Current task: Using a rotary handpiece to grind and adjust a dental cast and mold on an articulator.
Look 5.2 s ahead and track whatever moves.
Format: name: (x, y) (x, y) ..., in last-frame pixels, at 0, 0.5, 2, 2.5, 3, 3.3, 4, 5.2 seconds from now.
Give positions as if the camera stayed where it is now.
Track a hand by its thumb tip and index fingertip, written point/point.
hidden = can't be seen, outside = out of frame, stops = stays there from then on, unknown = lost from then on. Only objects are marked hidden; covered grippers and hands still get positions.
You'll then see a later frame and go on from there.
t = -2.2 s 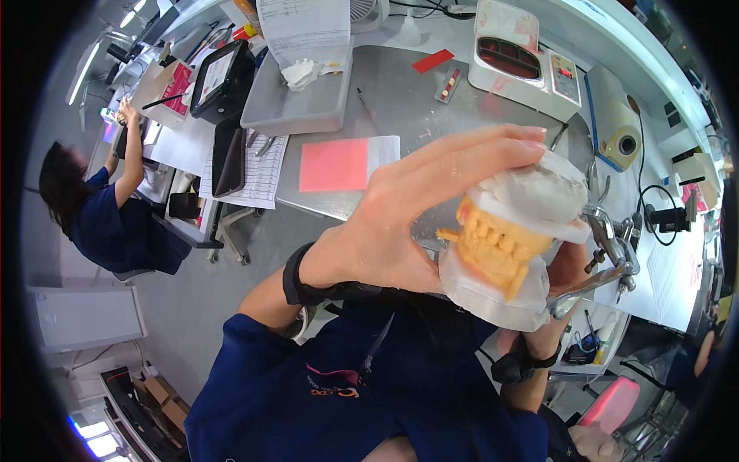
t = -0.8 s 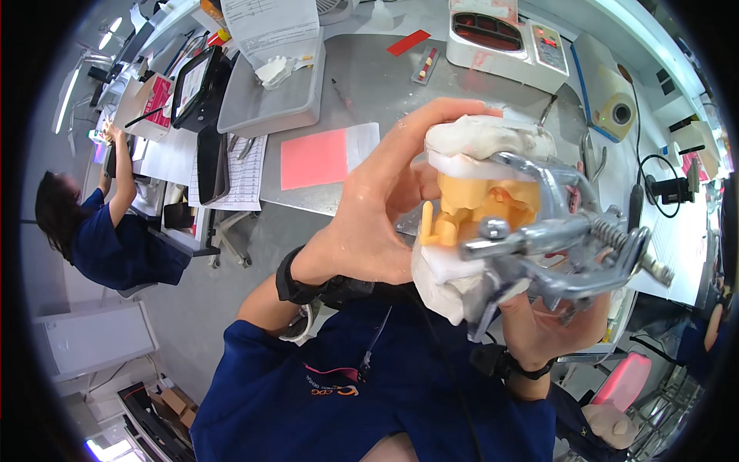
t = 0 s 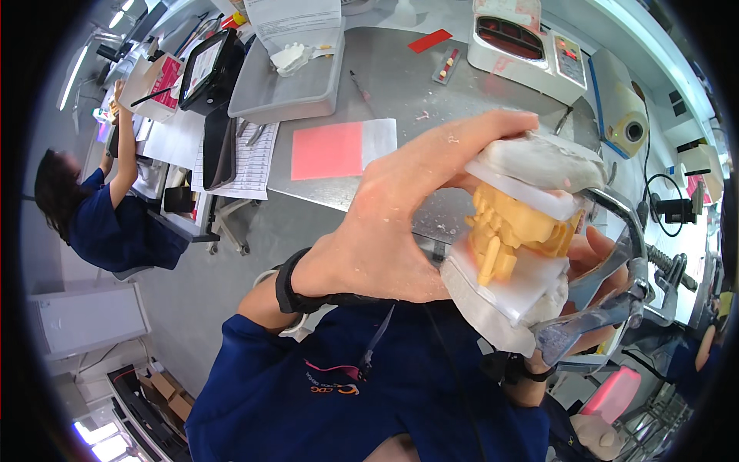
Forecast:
metal articulator with yellow dental casts: (537, 240) (501, 200) (468, 168) (479, 184) (476, 187) (475, 184) (473, 177) (456, 143)
left hand: (501, 291)/(509, 110) (492, 247)/(503, 115) (469, 171)/(457, 94) (465, 241)/(505, 136) (460, 228)/(510, 134) (457, 230)/(505, 131) (456, 229)/(499, 119) (407, 91)/(417, 50)
right hand: (526, 296)/(589, 256) (519, 226)/(527, 190) (488, 250)/(511, 185) (461, 219)/(523, 147) (461, 219)/(519, 157) (462, 217)/(519, 157) (455, 215)/(516, 142) (481, 229)/(543, 156)

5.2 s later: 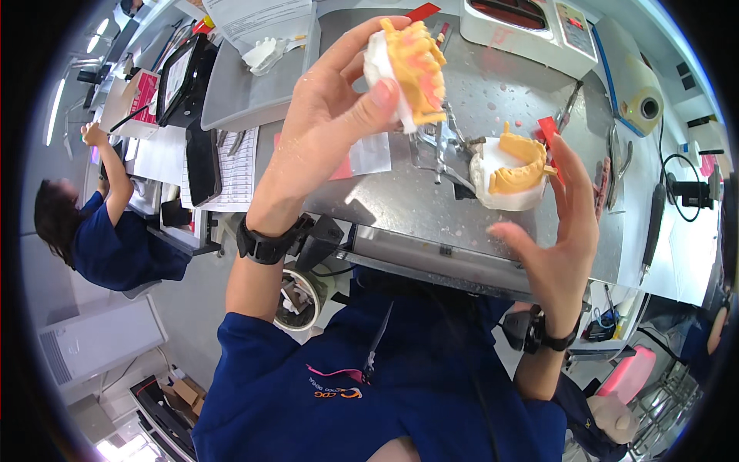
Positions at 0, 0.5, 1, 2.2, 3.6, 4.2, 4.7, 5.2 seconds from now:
metal articulator with yellow dental casts: (456, 136) (443, 160) (380, 171) (383, 189) (392, 187) (409, 194) (501, 290) (524, 287)
left hand: (388, 81)/(399, 27) (416, 179)/(374, 97) (362, 238)/(339, 187) (358, 261)/(329, 221) (374, 245)/(380, 218) (398, 152)/(380, 88) (473, 170)/(436, 89) (490, 180)/(464, 103)
right hand: (491, 230)/(558, 143) (479, 232)/(497, 182) (401, 242)/(421, 164) (411, 252)/(410, 216) (424, 243)/(411, 209) (463, 251)/(444, 231) (461, 343)/(546, 242) (495, 322)/(545, 240)

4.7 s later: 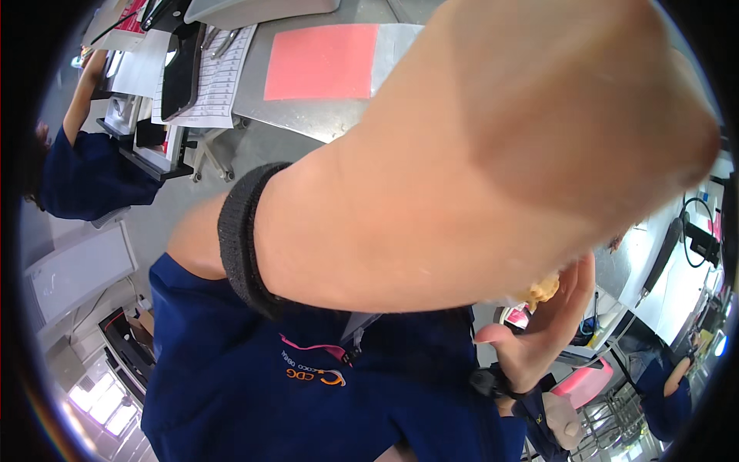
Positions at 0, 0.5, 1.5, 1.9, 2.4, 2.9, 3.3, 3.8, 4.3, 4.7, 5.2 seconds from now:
metal articulator with yellow dental casts: (538, 289) (556, 288) hidden hidden (604, 300) (594, 276) (587, 256) (580, 277) (582, 267) (591, 313) (579, 269)
left hand: (548, 131)/(523, 19) (556, 150)/(546, 51) (567, 195)/(582, 94) (551, 212)/(577, 111) (558, 225)/(596, 139) (523, 237)/(555, 156) (521, 241)/(558, 162) (509, 239)/(546, 169) (522, 248)/(568, 184) (533, 262)/(585, 206) (643, 254)/(636, 190)
right hand: (466, 335)/(578, 238) (510, 318)/(570, 233) (559, 362)/(567, 273) (575, 359)/(554, 276) (598, 337)/(560, 273) (582, 267)/(541, 231) (579, 263)/(528, 232) (560, 285)/(535, 258) (574, 248)/(532, 248) (580, 269)/(534, 266) (632, 355)/(589, 215)

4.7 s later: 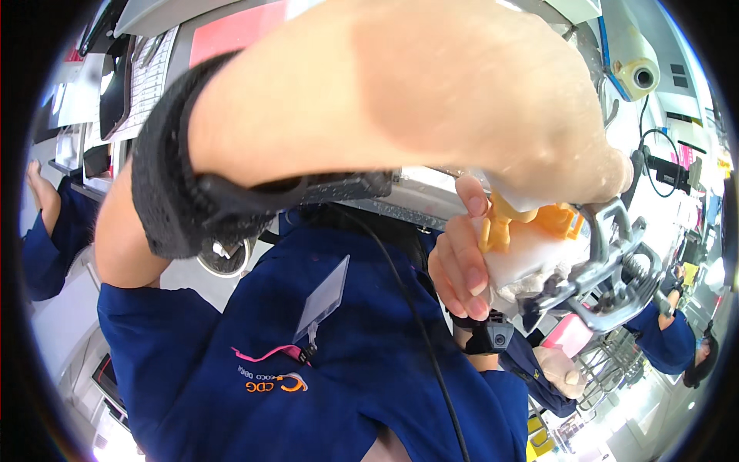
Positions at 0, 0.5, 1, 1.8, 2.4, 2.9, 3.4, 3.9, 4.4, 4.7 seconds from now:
metal articulator with yellow dental casts: (560, 243) (531, 189) (535, 116) (546, 131) (481, 65) (444, 51) (444, 66) (395, 48) (443, 31) (495, 40)
left hand: (481, 198)/(526, 130) (600, 146)/(578, 99) (452, 275)/(541, 10) (493, 220)/(562, 20) (417, 103)/outside (407, 156)/outside (431, 183)/(356, 43) (411, 127)/outside (379, 19)/outside (441, 16)/outside
right hand: (537, 201)/(483, 201) (621, 277)/(536, 144) (480, 210)/(578, 124) (448, 223)/(603, 149) (574, 180)/(576, 85) (424, 97)/(412, 118) (460, 114)/(425, 134) unknown

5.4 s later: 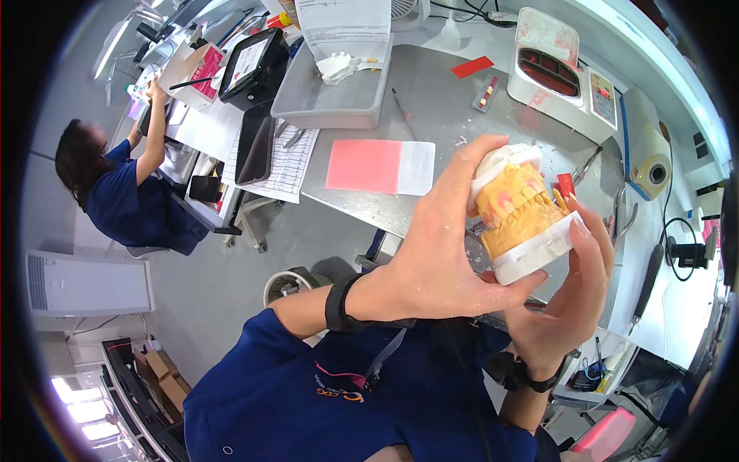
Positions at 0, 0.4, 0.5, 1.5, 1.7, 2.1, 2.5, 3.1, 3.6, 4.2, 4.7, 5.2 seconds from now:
metal articulator with yellow dental casts: (520, 214) (525, 221) (530, 224) (511, 288) (507, 295) (502, 302) (502, 306) (506, 300) (572, 284) (487, 199) (509, 201) (509, 201)
red articulating paper strip: (566, 186) (566, 186) (566, 186) (566, 186) (566, 186) (566, 186) (566, 186) (566, 186) (566, 186) (566, 186) (583, 229) (443, 198)
left hand: (530, 278)/(501, 135) (529, 284)/(518, 141) (523, 287)/(516, 140) (475, 357)/(533, 208) (472, 358)/(533, 225) (482, 326)/(542, 230) (473, 319)/(540, 229) (497, 326)/(543, 220) (535, 309)/(598, 221) (469, 225)/(505, 194) (468, 269)/(467, 212) (427, 217)/(429, 195)
right hand: (503, 262)/(570, 223) (504, 266)/(573, 240) (506, 267)/(573, 251) (456, 336)/(568, 205) (462, 327)/(565, 222) (469, 298)/(564, 248) (447, 326)/(558, 256) (462, 324)/(568, 238) (581, 343)/(599, 212) (498, 235)/(549, 175) (562, 248)/(573, 248) (496, 254)/(551, 168)

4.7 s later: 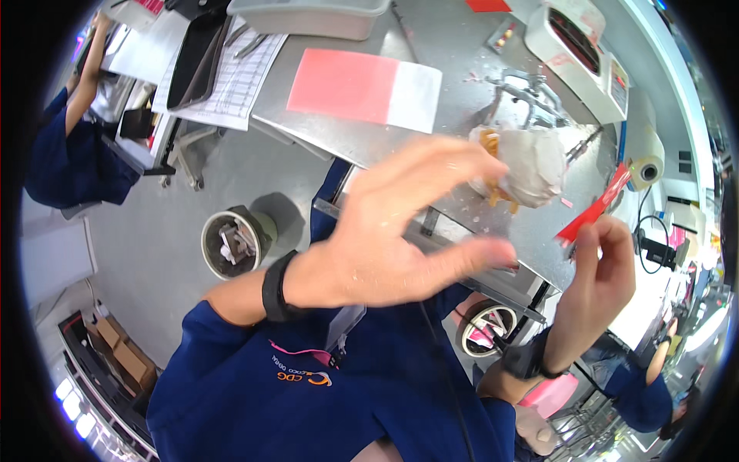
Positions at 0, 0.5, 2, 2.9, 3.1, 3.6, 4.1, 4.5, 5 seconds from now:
metal articulator with yellow dental casts: (522, 156) (522, 156) (538, 160) (523, 143) stops
red articulating paper strip: (593, 208) (441, 139) (429, 148) stops
dark rotary handpiece: hidden hidden hidden (607, 47) (590, 54) (587, 64) (586, 63) (585, 58) (579, 63)
left hand: (482, 237)/(499, 167) (423, 162)/(426, 133) (554, 106)/(616, 86) (536, 112)/(561, 71) (536, 112)/(561, 75) (534, 108)/(561, 74) stops
right hand: (571, 223)/(581, 225) (505, 219)/(579, 137) (672, 162)/(647, 138) (614, 135)/(618, 127) (580, 127)/(592, 117) (566, 130)/(586, 120) (572, 133)/(589, 126) (575, 132)/(591, 125) (562, 130)/(584, 123)

